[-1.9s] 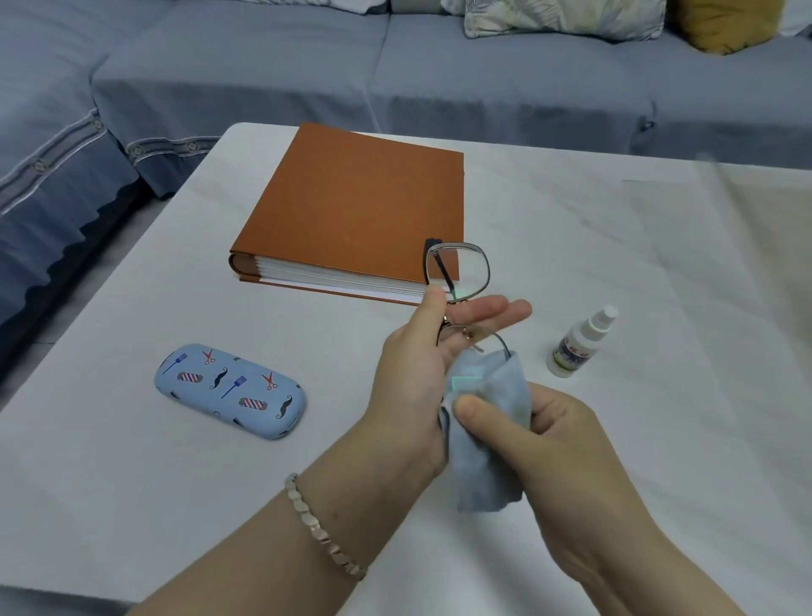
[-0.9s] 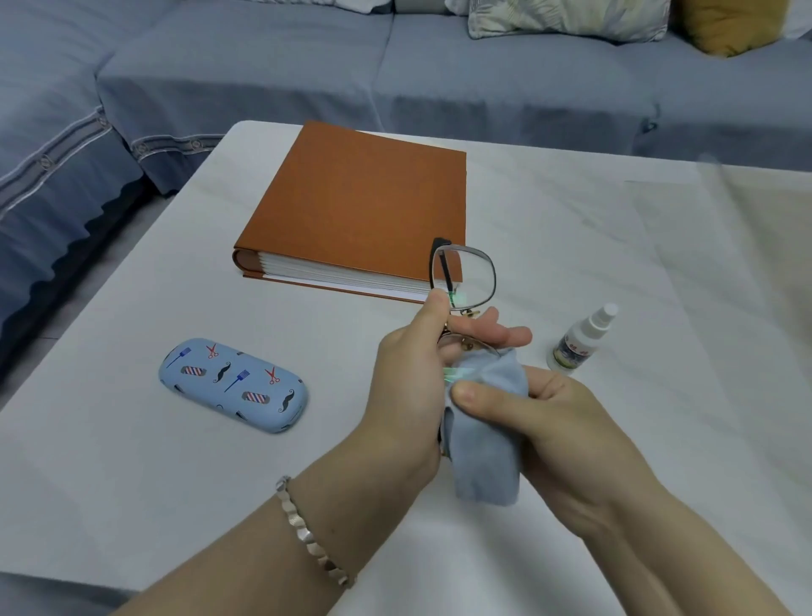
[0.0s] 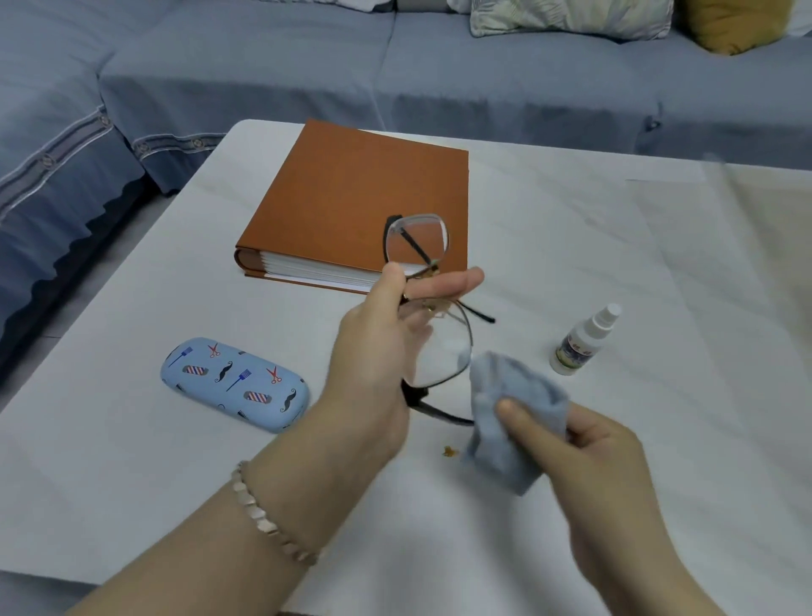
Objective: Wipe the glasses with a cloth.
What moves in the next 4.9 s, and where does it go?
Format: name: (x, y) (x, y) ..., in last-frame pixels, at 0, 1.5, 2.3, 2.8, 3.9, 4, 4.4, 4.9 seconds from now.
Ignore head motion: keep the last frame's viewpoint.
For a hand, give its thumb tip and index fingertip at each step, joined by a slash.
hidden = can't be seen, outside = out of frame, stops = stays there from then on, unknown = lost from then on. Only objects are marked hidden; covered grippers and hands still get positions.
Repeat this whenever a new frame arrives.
black-framed eyeglasses: (429, 300) (487, 362) (482, 365) (438, 331) (407, 343) (404, 342) (403, 337) (364, 391)
light blue cleaning cloth: (514, 419) (501, 378) (503, 388) (512, 381) (392, 439) stops
left hand: (398, 265)/(483, 292) (464, 305)/(485, 364) (465, 318)/(485, 384) (417, 291)/(475, 324) (414, 323)/(455, 356) (410, 318)/(445, 339) (396, 318)/(419, 337) (381, 376)/(402, 390)
right hand: (481, 403)/(489, 429) (482, 375)/(468, 342) (485, 393)/(479, 375) (524, 376)/(500, 366) (434, 375)/(405, 337) (436, 382)/(401, 350) (439, 406)/(409, 406) (351, 416)/(354, 382)

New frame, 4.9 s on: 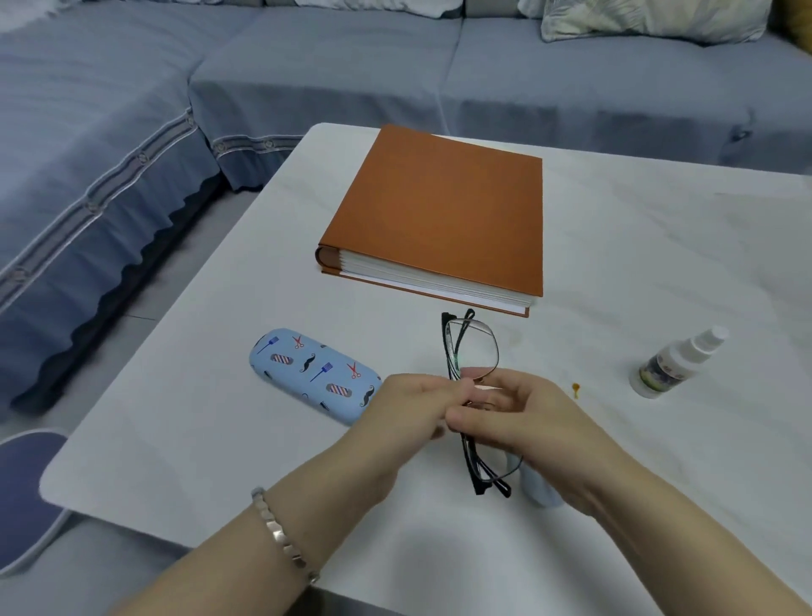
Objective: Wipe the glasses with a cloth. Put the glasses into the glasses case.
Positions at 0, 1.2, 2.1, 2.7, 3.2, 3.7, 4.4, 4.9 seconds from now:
black-framed eyeglasses: (476, 396) (431, 346) (431, 346) (412, 348) (375, 374) (380, 397) (380, 400) (372, 406)
blue patterned glasses case: (317, 376) (448, 401) (338, 392) (341, 415) (371, 405) stops
left hand: (470, 382)/(488, 398) (480, 400)/(459, 379) (367, 367)/(335, 377) (354, 383)/(334, 400) (395, 374)/(370, 395) (395, 391)/(381, 394) (389, 389)/(380, 404) (388, 390)/(379, 404)
right hand: (443, 418)/(444, 385) (477, 351)/(455, 346) (462, 349)/(475, 325) (434, 371)/(438, 373) (371, 407)/(380, 405) (364, 476)/(382, 421) (363, 466)/(387, 417) (360, 474)/(378, 417)

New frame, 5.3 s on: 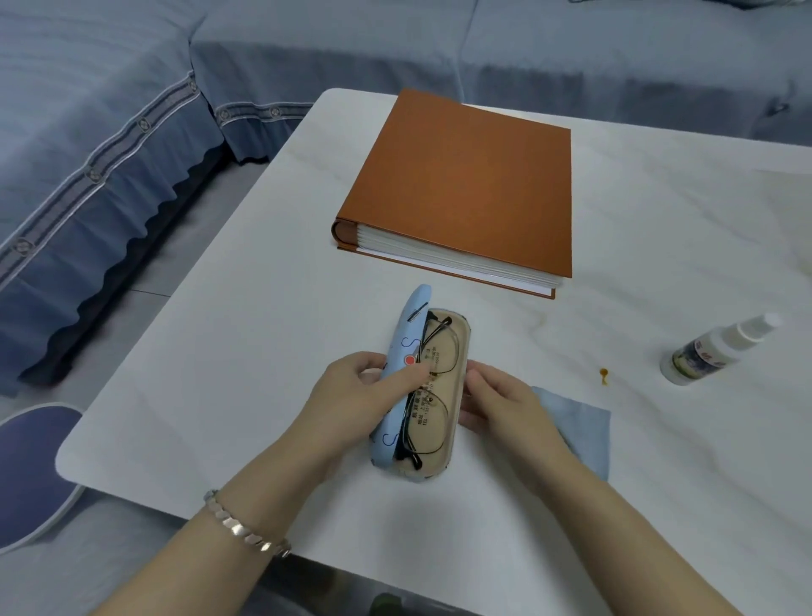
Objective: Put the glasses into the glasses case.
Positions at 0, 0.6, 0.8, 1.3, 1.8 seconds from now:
black-framed eyeglasses: (428, 392) (475, 391) (482, 393) hidden hidden
blue patterned glasses case: (419, 386) (461, 389) (465, 390) (458, 390) (368, 300)
left hand: (431, 363)/(411, 362) (482, 394)/(453, 369) (489, 391)/(456, 370) (494, 396)/(448, 367) (383, 319)/(353, 285)
right hand: (463, 370)/(430, 361) (497, 370)/(476, 336) (498, 374)/(480, 339) (480, 376)/(475, 338) (466, 364)/(445, 338)

